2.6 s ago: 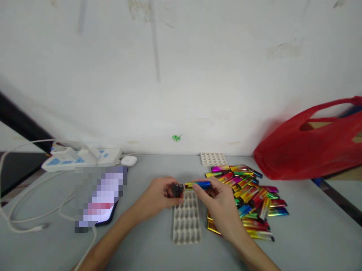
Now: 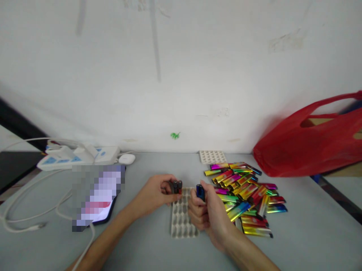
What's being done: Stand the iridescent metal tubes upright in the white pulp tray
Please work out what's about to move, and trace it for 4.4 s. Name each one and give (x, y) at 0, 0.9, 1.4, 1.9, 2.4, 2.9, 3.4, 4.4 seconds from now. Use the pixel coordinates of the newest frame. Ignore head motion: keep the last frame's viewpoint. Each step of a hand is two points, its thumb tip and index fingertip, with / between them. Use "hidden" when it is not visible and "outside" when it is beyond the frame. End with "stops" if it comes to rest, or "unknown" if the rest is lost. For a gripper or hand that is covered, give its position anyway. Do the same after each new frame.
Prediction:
blue-gold metal tube: (200, 193) (190, 188) (185, 187) stops
green-gold metal tube: (213, 172) (213, 172) (213, 172) (198, 176) (186, 179) (188, 183) (198, 178) (204, 192)
left hand: (184, 199)/(180, 191) (183, 199)/(178, 194) (183, 198)/(177, 194) (184, 199)/(181, 193) (183, 199)/(178, 195) (184, 200)/(178, 196) (185, 199)/(177, 196) (185, 198)/(174, 197)
right hand: (197, 182)/(202, 206) (190, 185)/(187, 186) (185, 191)/(182, 185) (203, 185)/(201, 171) (200, 192)/(190, 180) (199, 186)/(194, 185) (205, 170)/(201, 170) (200, 175)/(200, 193)

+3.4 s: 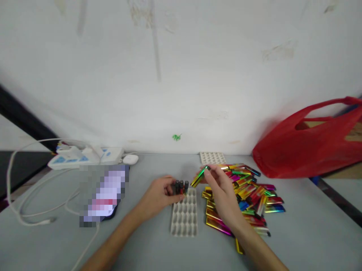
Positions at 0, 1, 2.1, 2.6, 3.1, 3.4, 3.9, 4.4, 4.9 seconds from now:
green-gold metal tube: (199, 177) (204, 190) (203, 187) (202, 187) (204, 188) (201, 185) (194, 186) (191, 186) (191, 185)
right hand: (205, 170)/(201, 170) (199, 174)/(200, 192) (200, 180)/(206, 199) (200, 176)/(205, 199) (201, 179)/(206, 199) (202, 173)/(194, 186) (194, 180)/(191, 180) (191, 185)/(189, 178) (192, 186)/(189, 180)

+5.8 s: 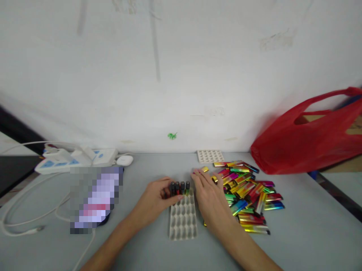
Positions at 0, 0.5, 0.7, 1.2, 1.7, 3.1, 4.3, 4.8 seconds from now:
magenta-gold metal tube: (201, 171) (197, 176) (196, 178) (193, 183) (206, 175) (203, 188) stops
left hand: (184, 196)/(176, 196) (184, 196)/(176, 196) (184, 197)/(175, 196) (184, 198)/(176, 195) (184, 198)/(181, 190) stops
right hand: (201, 188)/(191, 176) (197, 189)/(187, 182) (198, 191)/(188, 184) (200, 187)/(193, 186) (199, 176)/(200, 182) (198, 180)/(206, 200) (198, 181)/(207, 200) (199, 177)/(207, 199)

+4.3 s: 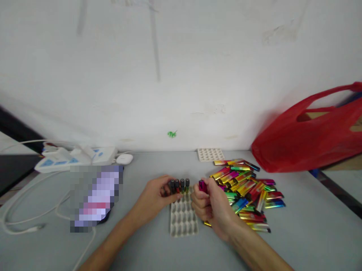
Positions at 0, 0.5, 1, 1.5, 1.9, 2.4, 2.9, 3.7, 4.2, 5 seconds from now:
magenta-gold metal tube: (203, 187) (203, 186) (203, 187) (195, 179) (191, 183) stops
red-gold metal tube: (222, 172) (222, 172) (222, 172) (222, 172) (222, 172) hidden hidden hidden (214, 171) (208, 181)
right hand: (198, 180)/(207, 198) (199, 176)/(208, 197) (197, 178)/(205, 198) (194, 177)/(192, 177) (193, 180)/(189, 174) (206, 178)/(199, 172) (215, 173)/(221, 166) (211, 173)/(215, 168) (216, 163)/(213, 180) (204, 167)/(210, 194)

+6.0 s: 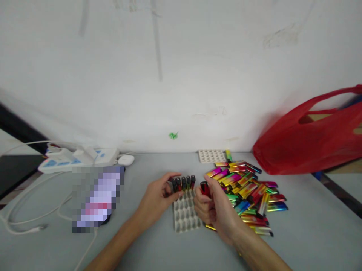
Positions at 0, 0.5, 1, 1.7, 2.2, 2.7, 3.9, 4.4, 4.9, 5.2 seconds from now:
red-gold metal tube: (205, 189) (205, 191) (200, 186) (198, 192) (184, 193) (180, 191) (176, 189) stops
left hand: (184, 192)/(181, 178) (183, 192)/(179, 175) (183, 195)/(179, 176) (182, 189)/(177, 171) (184, 200)/(178, 171) (182, 200)/(179, 172) (183, 199)/(179, 173) stops
right hand: (201, 175)/(209, 201) (199, 182)/(208, 202) (201, 176)/(195, 190) (197, 183)/(191, 185) (183, 200)/(184, 191) (181, 196)/(178, 188) (227, 162)/(230, 152) (227, 164)/(225, 160) (233, 162)/(228, 164) (236, 156)/(238, 149)

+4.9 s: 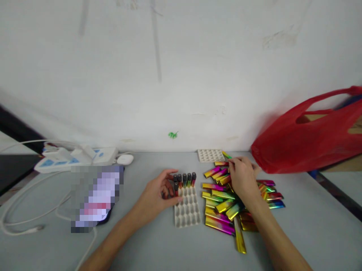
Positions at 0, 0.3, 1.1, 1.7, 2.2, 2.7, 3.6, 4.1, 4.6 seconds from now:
green-gold metal tube: (228, 156) (232, 154) (209, 178) (204, 188) (203, 188) (201, 189) (183, 191) (182, 189) (180, 188)
right hand: (232, 162)/(227, 163) (235, 156)/(237, 149) (207, 166)/(201, 182) (197, 179)/(205, 199) (198, 178)/(206, 199) (198, 174)/(196, 196) (182, 196)/(180, 188) (184, 195)/(179, 185) (208, 175)/(206, 170)

